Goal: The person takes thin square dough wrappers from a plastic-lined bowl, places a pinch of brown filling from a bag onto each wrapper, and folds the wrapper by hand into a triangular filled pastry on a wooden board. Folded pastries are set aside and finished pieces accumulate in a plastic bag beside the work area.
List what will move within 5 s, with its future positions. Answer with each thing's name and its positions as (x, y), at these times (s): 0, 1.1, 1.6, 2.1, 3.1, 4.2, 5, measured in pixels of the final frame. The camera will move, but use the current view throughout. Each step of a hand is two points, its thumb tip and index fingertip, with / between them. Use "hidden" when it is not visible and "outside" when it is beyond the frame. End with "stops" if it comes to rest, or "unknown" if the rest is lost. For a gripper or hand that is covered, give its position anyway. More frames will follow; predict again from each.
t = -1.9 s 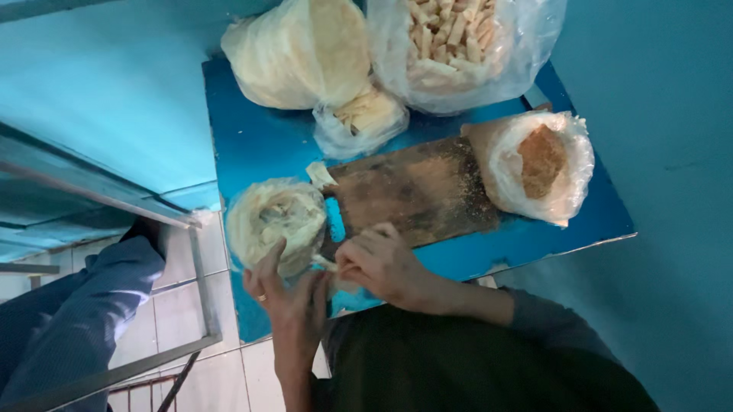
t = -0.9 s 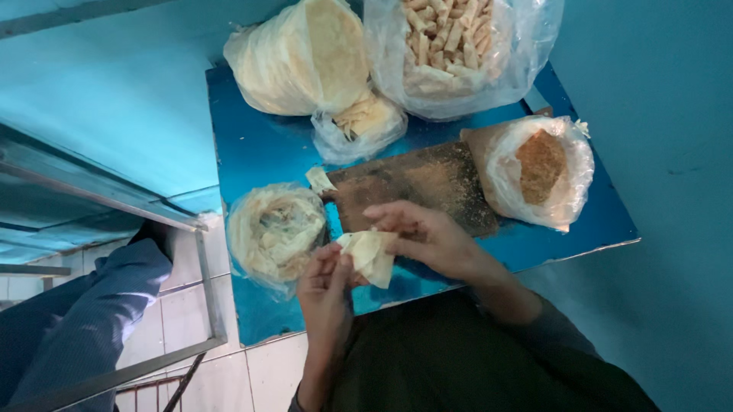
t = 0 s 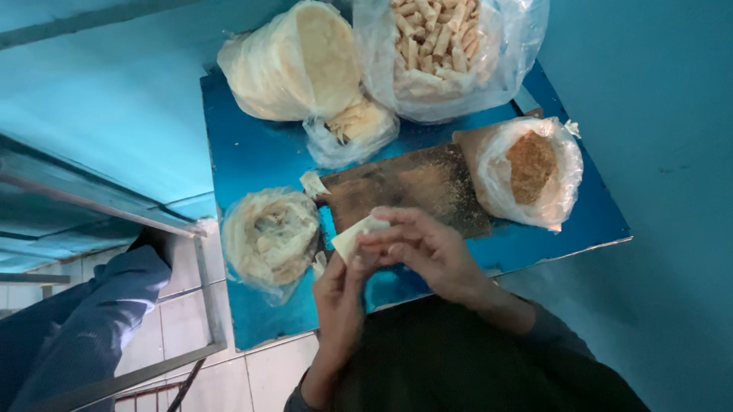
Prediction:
thin dough wrapper: (357, 238) (369, 248) (380, 254) (377, 252) (385, 191) (375, 205) (375, 205)
small torn dough wrapper piece: hidden hidden hidden hidden (311, 273) (378, 247) (381, 224)
left hand: (362, 257)/(365, 236) (351, 261)/(335, 244) (364, 264)/(342, 239) (376, 263)/(370, 253) (287, 281)/(282, 272) (362, 259)/(347, 244) (369, 242)/(363, 226)
right hand: (397, 249)/(384, 215) (402, 247)/(402, 208) (394, 248)/(387, 227) (396, 249)/(398, 228) (394, 209)/(390, 185) (387, 250)/(378, 213) (392, 202)/(385, 172)

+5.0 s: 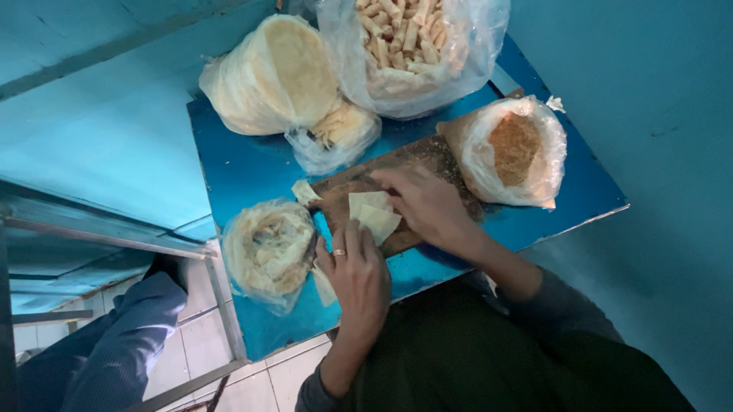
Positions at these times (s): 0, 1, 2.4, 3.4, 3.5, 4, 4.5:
left hand: (371, 243)/(363, 228) (412, 242)/(387, 223) (415, 245)/(377, 218) (370, 247)/(357, 226) (361, 249)/(355, 228) (352, 252)/(342, 241) (362, 250)/(358, 246)
right hand: (389, 200)/(378, 172) (314, 231)/(314, 225) (395, 213)/(367, 198) (514, 152)/(502, 126) (495, 159)/(484, 127) (500, 172)/(505, 123) (375, 238)/(372, 211)

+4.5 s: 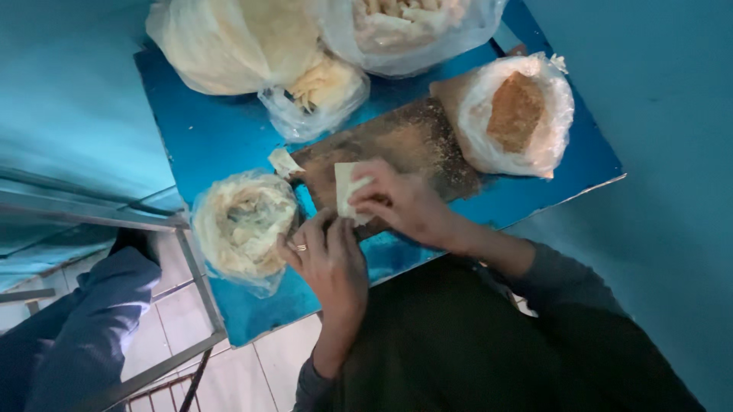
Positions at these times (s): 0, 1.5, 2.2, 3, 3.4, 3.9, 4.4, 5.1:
left hand: (346, 222)/(343, 218) (356, 216)/(350, 212) (347, 218)/(342, 209) (348, 207)/(344, 195) (353, 198)/(347, 192) (349, 195)/(348, 189) (341, 190)/(339, 183) (324, 232)/(321, 215)
right hand: (360, 209)/(356, 181) (374, 203)/(373, 176) (361, 211)/(358, 188) (362, 196)/(364, 180) (364, 193)/(365, 182) (366, 199)/(362, 191) (359, 195)/(359, 185) (358, 179)/(346, 152)

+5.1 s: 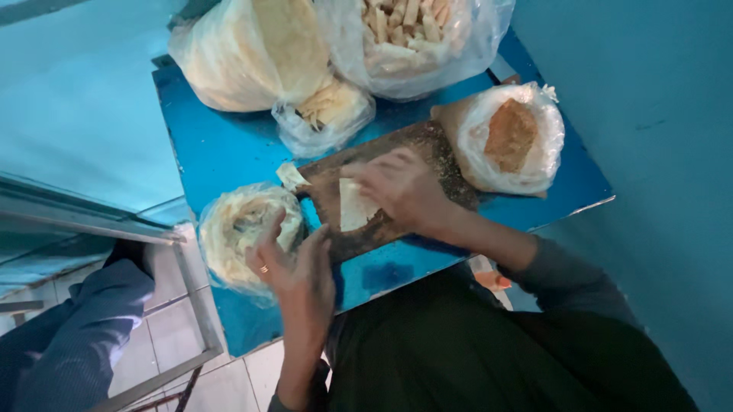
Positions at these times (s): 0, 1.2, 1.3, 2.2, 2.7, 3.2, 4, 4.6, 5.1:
thin dough wrapper: (355, 204) (355, 204) (355, 204) (355, 204) (355, 204) (359, 194) (355, 194) (348, 184) (341, 188)
left hand: (325, 246)/(323, 229) (337, 245)/(324, 231) (336, 242)/(326, 232) (348, 224)/(343, 222) (350, 219)/(345, 217) (351, 214)/(352, 197) (349, 214)/(342, 196) (341, 193)/(336, 186) (329, 211)/(324, 186)
right hand: (359, 195)/(348, 168) (521, 125)/(519, 97) (510, 154)/(496, 123) (363, 215)/(351, 188) (377, 182)/(367, 156) (373, 194)/(364, 163) (372, 206)/(358, 186) (350, 191)/(345, 174) (351, 208)/(335, 188)

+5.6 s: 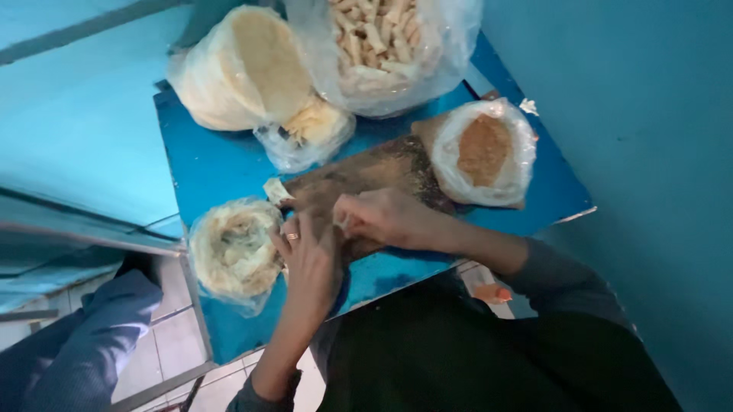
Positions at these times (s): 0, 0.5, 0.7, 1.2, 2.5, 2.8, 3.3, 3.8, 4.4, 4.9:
left hand: (332, 240)/(333, 222) (346, 240)/(339, 234) (345, 245)/(341, 238) (348, 239)/(341, 223) (353, 239)/(340, 213) (351, 234)/(337, 221) (345, 238)/(340, 230) (344, 242)/(342, 235) (347, 252)/(341, 245) (353, 247)/(349, 239)
right hand: (351, 231)/(344, 216) (362, 249)/(356, 237) (361, 244)/(361, 233) (364, 235)/(361, 222) (361, 227)/(349, 206) (366, 231)/(354, 203) (358, 236)/(350, 216) (354, 212)/(347, 193) (375, 244)/(363, 232) (369, 247)/(362, 233)

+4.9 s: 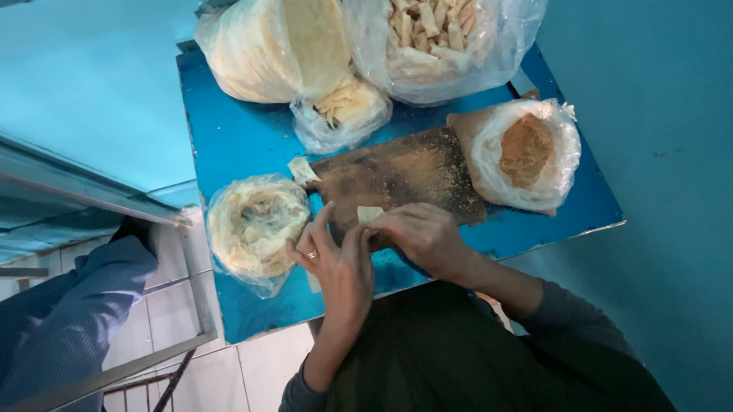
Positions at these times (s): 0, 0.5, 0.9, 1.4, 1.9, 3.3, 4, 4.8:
thin dough wrapper: (369, 216) (374, 219) (369, 218) (369, 215) (366, 211) (374, 229) (384, 215) (402, 158)
left hand: (365, 235)/(362, 227) (367, 232)/(360, 228) (367, 236)/(363, 226) (362, 229)/(362, 225) (360, 226)/(357, 213) (361, 243)/(358, 228) (371, 230)/(363, 217) (371, 241)/(336, 207)
right hand: (381, 237)/(377, 223) (395, 233)/(389, 207) (384, 227)/(382, 217) (383, 236)/(383, 223) (376, 223)/(374, 212) (377, 235)/(368, 212) (388, 222)/(374, 193) (421, 152)/(417, 133)

